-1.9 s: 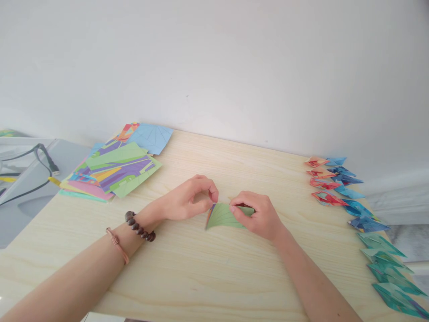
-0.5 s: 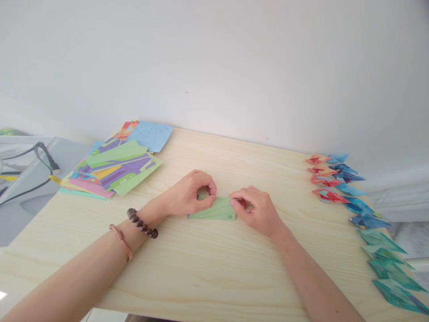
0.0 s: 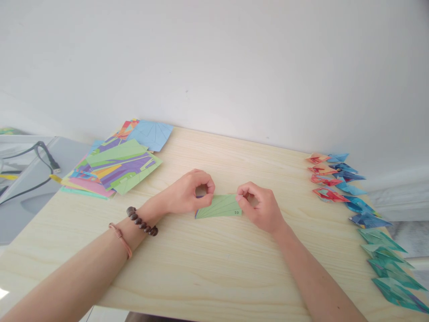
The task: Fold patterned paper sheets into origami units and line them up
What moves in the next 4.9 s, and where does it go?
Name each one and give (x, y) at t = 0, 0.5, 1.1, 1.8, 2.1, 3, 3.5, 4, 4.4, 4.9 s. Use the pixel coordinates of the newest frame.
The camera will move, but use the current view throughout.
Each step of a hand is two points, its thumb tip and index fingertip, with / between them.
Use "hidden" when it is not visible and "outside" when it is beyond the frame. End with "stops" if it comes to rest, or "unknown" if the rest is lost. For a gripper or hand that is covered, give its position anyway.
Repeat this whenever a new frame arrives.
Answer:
left hand: (209, 195)/(211, 197) (201, 188)/(203, 189) (217, 203)/(225, 201) (214, 205)/(222, 201) (214, 205)/(220, 200) stops
right hand: (239, 198)/(239, 200) (245, 197)/(246, 201) (239, 198)/(238, 198) (238, 192)/(237, 195) (235, 202)/(233, 195) (241, 211)/(227, 205) stops

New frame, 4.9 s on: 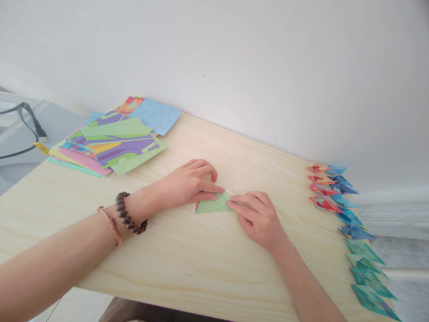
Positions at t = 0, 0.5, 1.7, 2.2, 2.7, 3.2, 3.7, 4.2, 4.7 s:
green and purple patterned origami paper: (216, 204) (216, 204) (218, 203) (217, 203) (218, 203) (214, 200) (222, 193) (219, 205) (216, 208)
left hand: (215, 198)/(223, 193) (215, 198)/(223, 193) (214, 196)/(224, 193) (214, 198)/(224, 193) (214, 197)/(224, 193) (214, 197)/(221, 188) (228, 190)/(229, 188) (231, 196)/(228, 199) (227, 194)/(225, 198)
right hand: (241, 211)/(227, 204) (241, 211)/(227, 204) (248, 219)/(234, 209) (237, 201)/(230, 198) (246, 211)/(239, 207) (225, 196)/(224, 187) (230, 191)/(233, 193) (235, 197)/(232, 199) (232, 199)/(230, 199)

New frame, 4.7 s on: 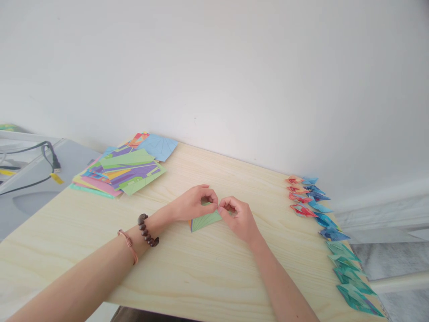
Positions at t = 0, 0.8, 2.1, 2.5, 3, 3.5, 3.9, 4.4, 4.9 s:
green and purple patterned origami paper: (208, 218) (207, 219) (201, 225) (199, 225) (203, 221) (206, 219) (207, 218) (209, 202) (214, 197)
left hand: (217, 205)/(215, 209) (206, 204)/(208, 206) (210, 212)/(211, 215) (212, 212)/(214, 214) (207, 207)/(209, 210) (204, 206)/(205, 209) (212, 203)/(216, 198) (209, 198)/(216, 196) (211, 207)/(219, 194)
right hand: (221, 209)/(220, 210) (228, 213)/(230, 216) (223, 215)/(224, 217) (220, 215)/(221, 217) (224, 214)/(225, 216) (227, 212)/(229, 215) (228, 207)/(226, 206) (201, 224)/(203, 211) (218, 211)/(214, 204)

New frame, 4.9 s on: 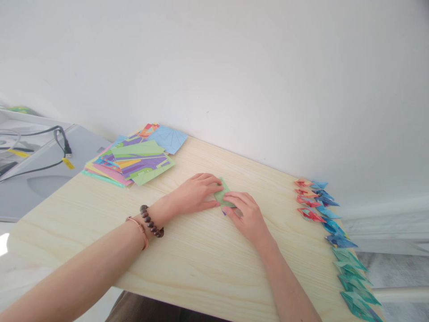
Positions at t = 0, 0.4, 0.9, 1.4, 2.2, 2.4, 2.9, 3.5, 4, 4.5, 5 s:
left hand: (220, 204)/(227, 191) (220, 202)/(227, 192) (220, 201)/(227, 194) (220, 197)/(228, 188) (221, 203)/(224, 190) (224, 211)/(226, 196) (227, 204)/(223, 203) (230, 207)/(222, 204) (229, 204)/(224, 203) (219, 205)/(225, 201) (215, 209)/(227, 200)
right hand: (226, 208)/(222, 201) (226, 208)/(224, 195) (229, 206)/(230, 188) (227, 211)/(223, 202) (233, 205)/(228, 205) (239, 198)/(235, 200) (236, 206)/(233, 206) (235, 207)/(231, 206) (235, 210)/(234, 205) (237, 198)/(239, 202) (238, 199)/(238, 199)

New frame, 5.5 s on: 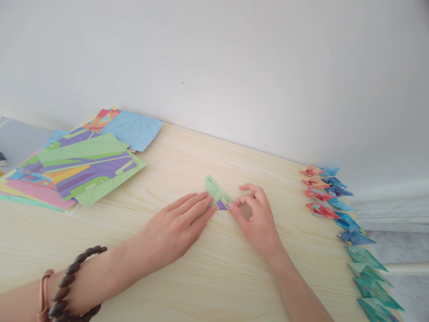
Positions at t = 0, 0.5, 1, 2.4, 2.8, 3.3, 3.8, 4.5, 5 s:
green and purple patterned origami paper: (217, 194) (217, 195) (216, 195) (215, 197) (216, 197) (217, 198) (217, 201) (218, 203) (219, 204)
left hand: (201, 224)/(217, 209) (200, 225)/(216, 211) (199, 225)/(220, 212) (202, 225)/(218, 216) (203, 227)/(220, 215) (203, 229)/(217, 217) (204, 231)/(217, 218) (205, 233)/(221, 221) (204, 237)/(218, 227)
right hand: (233, 205)/(235, 208) (234, 204)/(234, 208) (233, 203)/(235, 209) (232, 205)/(234, 200) (229, 207)/(234, 201) (240, 206)/(239, 198) (235, 207)/(237, 198) (226, 210)/(233, 198) (226, 214)/(232, 198)

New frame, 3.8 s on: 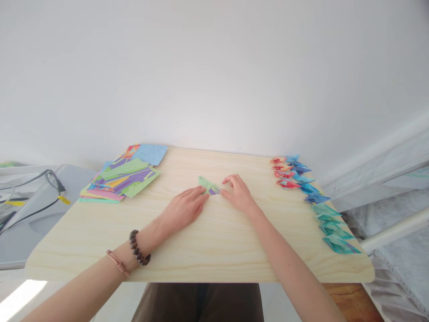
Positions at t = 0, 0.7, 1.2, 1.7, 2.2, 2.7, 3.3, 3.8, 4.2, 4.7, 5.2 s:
green and purple patterned origami paper: (209, 186) (210, 187) (210, 187) (210, 187) (210, 188) (207, 191) (207, 194) (206, 195) (207, 199) (205, 203) (205, 203)
left hand: (203, 203)/(211, 196) (203, 205)/(214, 197) (203, 206)/(212, 200) (202, 206)/(211, 200) (201, 197)/(210, 191) (201, 192)/(204, 186) (201, 192)/(206, 187) (201, 193)/(206, 188) (202, 196)/(206, 193) (203, 199)/(205, 197) (198, 197)/(202, 199)
right hand: (224, 190)/(224, 184) (217, 192)/(221, 184) (217, 194)/(219, 183) (226, 188)/(222, 180) (217, 191)/(215, 184) (216, 191)/(215, 186) (213, 194)/(213, 189) (213, 195)/(213, 189) (212, 199)/(215, 196) (212, 199)/(216, 200) (217, 199)/(213, 200)

